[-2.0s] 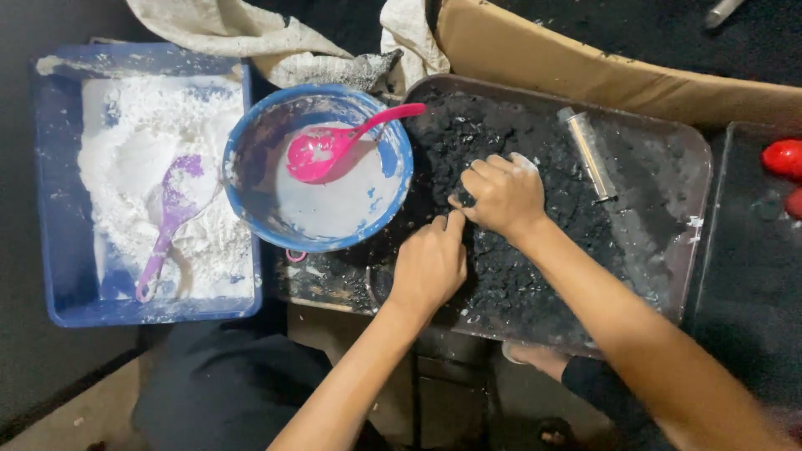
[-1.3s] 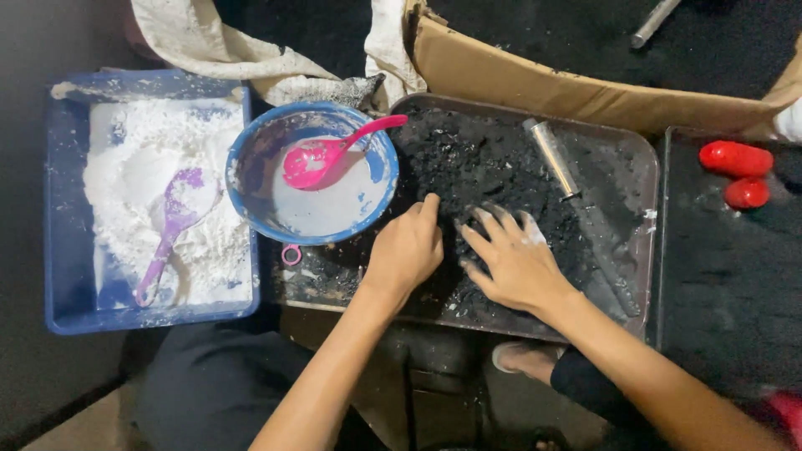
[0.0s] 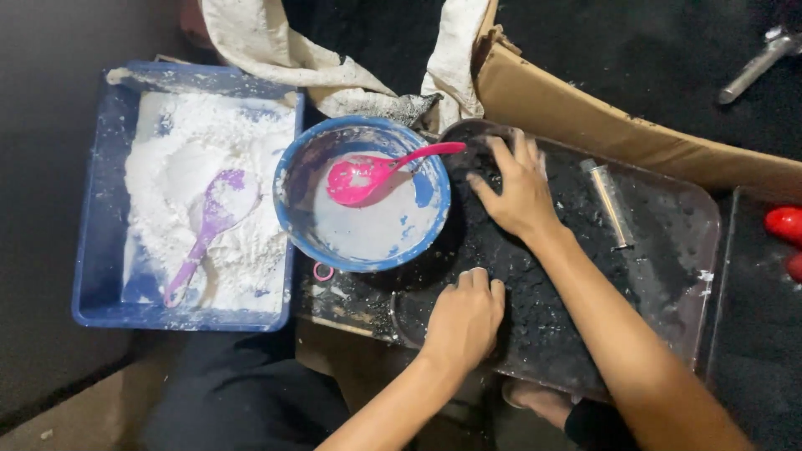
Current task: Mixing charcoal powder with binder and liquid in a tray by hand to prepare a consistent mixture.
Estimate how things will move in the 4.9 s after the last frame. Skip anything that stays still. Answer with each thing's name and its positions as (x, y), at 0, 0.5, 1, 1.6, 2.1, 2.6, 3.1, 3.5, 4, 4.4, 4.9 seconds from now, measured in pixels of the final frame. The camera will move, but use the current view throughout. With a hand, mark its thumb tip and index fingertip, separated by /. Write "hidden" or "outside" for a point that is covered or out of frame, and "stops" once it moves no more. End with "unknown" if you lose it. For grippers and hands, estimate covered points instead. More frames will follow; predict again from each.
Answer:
left hand: (482, 315)/(486, 296) (477, 303)/(490, 287) (457, 338)/(460, 304) (462, 332)/(464, 306) (453, 336)/(459, 307) (468, 335)/(460, 316) (476, 330)/(461, 320) (475, 334)/(464, 312) (474, 340)/(463, 308) (475, 341)/(462, 315) (483, 333)/(464, 319)
right hand: (471, 182)/(485, 146) (487, 305)/(484, 275) (472, 251)/(472, 235) (452, 236)/(443, 226) (468, 258)/(481, 226) (460, 254)/(443, 251) (469, 211)/(457, 201) (484, 193)/(495, 169) (483, 295)/(495, 268) (474, 269)/(489, 264) (476, 231)/(489, 231)

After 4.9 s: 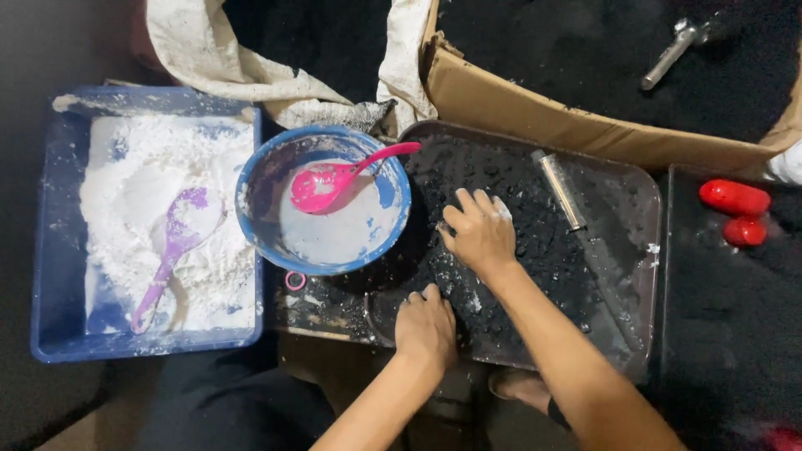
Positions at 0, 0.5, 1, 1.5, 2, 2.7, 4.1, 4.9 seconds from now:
left hand: (456, 322)/(438, 311) (443, 328)/(437, 306) (435, 332)/(437, 300) (404, 305)/(413, 291) (425, 312)/(429, 286) (425, 311)/(430, 285) (429, 303)/(440, 275) (416, 321)/(424, 293)
right hand: (441, 225)/(453, 224) (469, 290)/(471, 265) (451, 227)/(463, 192) (449, 314)/(451, 265) (459, 268)/(454, 246) (446, 251)/(458, 240) (472, 288)/(474, 256) (429, 210)/(418, 207)

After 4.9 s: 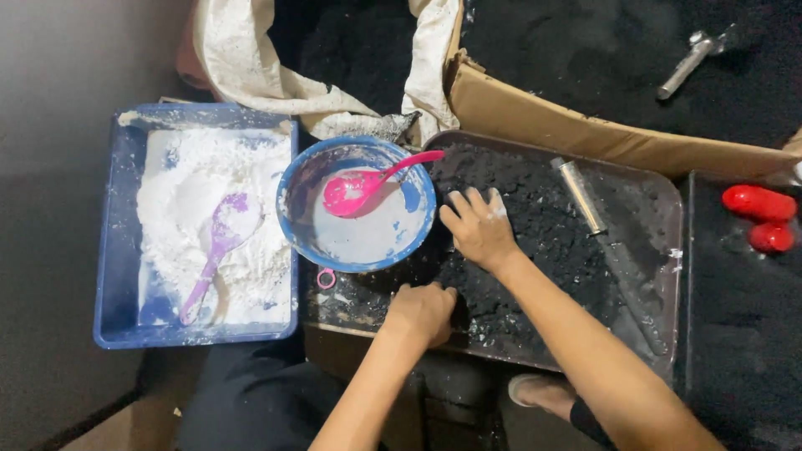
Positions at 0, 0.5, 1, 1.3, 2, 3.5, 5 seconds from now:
left hand: (441, 321)/(449, 295) (445, 318)/(449, 295) (443, 310)/(451, 290) (478, 322)/(456, 291) (469, 321)/(455, 291) (468, 326)/(456, 286) (464, 324)/(456, 289)
right hand: (454, 215)/(444, 212) (480, 215)/(483, 183) (509, 270)/(531, 221) (509, 255)/(533, 223) (514, 249)/(530, 239) (500, 226)/(519, 214) (528, 280)/(550, 250)

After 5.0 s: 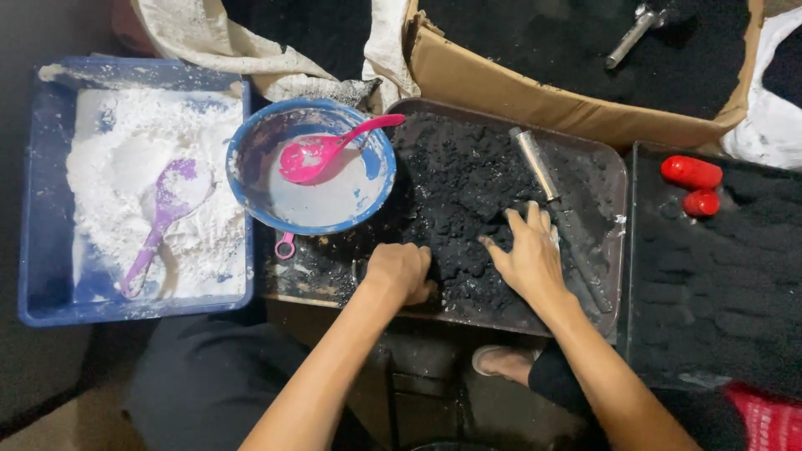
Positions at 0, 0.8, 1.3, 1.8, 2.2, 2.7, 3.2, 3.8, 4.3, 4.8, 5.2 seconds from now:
right hand: (488, 243)/(508, 215) (501, 218)/(501, 204) (512, 226)/(521, 186) (430, 229)/(437, 183) (449, 229)/(459, 231) (422, 174)/(439, 176) (448, 202)/(455, 182) (448, 224)/(453, 209) (442, 187)/(439, 183) (439, 171)/(436, 159) (488, 311)/(485, 280)

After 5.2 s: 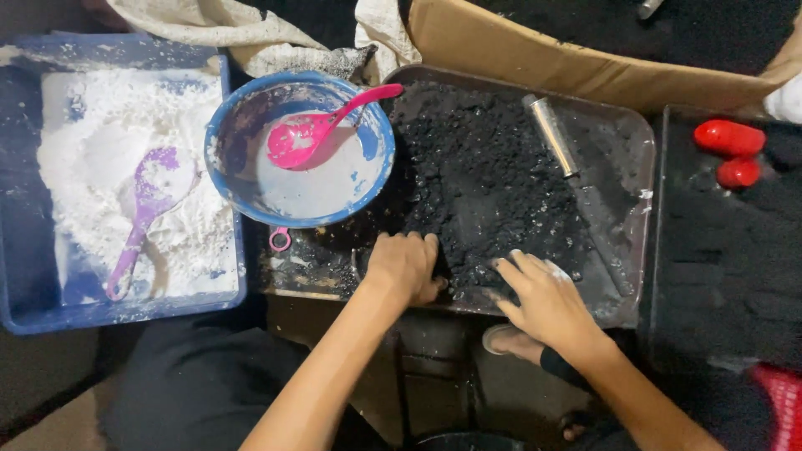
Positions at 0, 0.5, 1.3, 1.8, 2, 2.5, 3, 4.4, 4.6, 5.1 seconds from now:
dark rod with metal tube sleeve: (578, 192) (578, 192) (578, 192) (578, 192) (578, 192) (584, 196) (582, 195) (558, 134) (551, 143) (540, 161)
left hand: (440, 285)/(426, 244) (431, 287)/(427, 240) (438, 305)/(426, 248) (434, 303)/(430, 242) (436, 304)/(429, 246) (440, 300)/(425, 249) (443, 296)/(425, 250) (440, 297)/(427, 243) (440, 291)/(422, 249) (446, 292)/(423, 252)
right hand: (500, 300)/(497, 267) (496, 288)/(490, 267) (499, 230)/(492, 214) (530, 216)/(545, 175) (532, 240)/(552, 194) (592, 245)/(605, 212) (581, 238)/(600, 216) (583, 167)/(573, 143) (577, 180)/(569, 152) (573, 196)/(556, 172)

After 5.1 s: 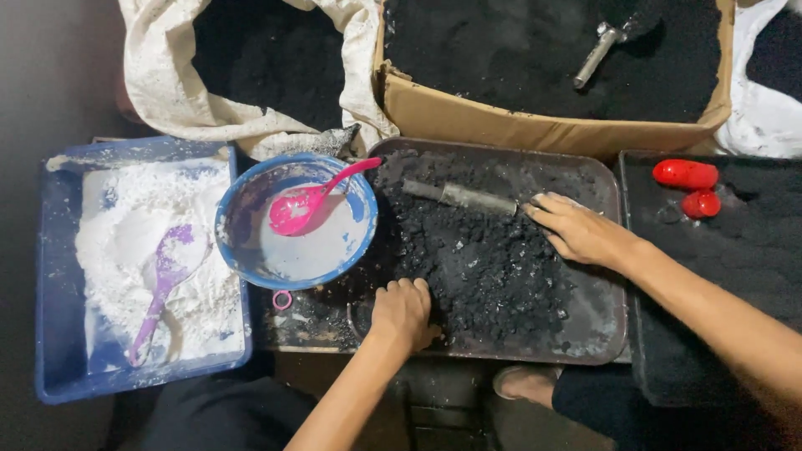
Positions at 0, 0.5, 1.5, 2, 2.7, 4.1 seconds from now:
dark rod with metal tube sleeve: (513, 207) (511, 213) (513, 173) stops
right hand: (547, 235)/(529, 215) (542, 230)/(526, 212) (505, 243)/(511, 220) (460, 236)/(474, 221) (442, 247)/(455, 253) (501, 261)/(526, 244)

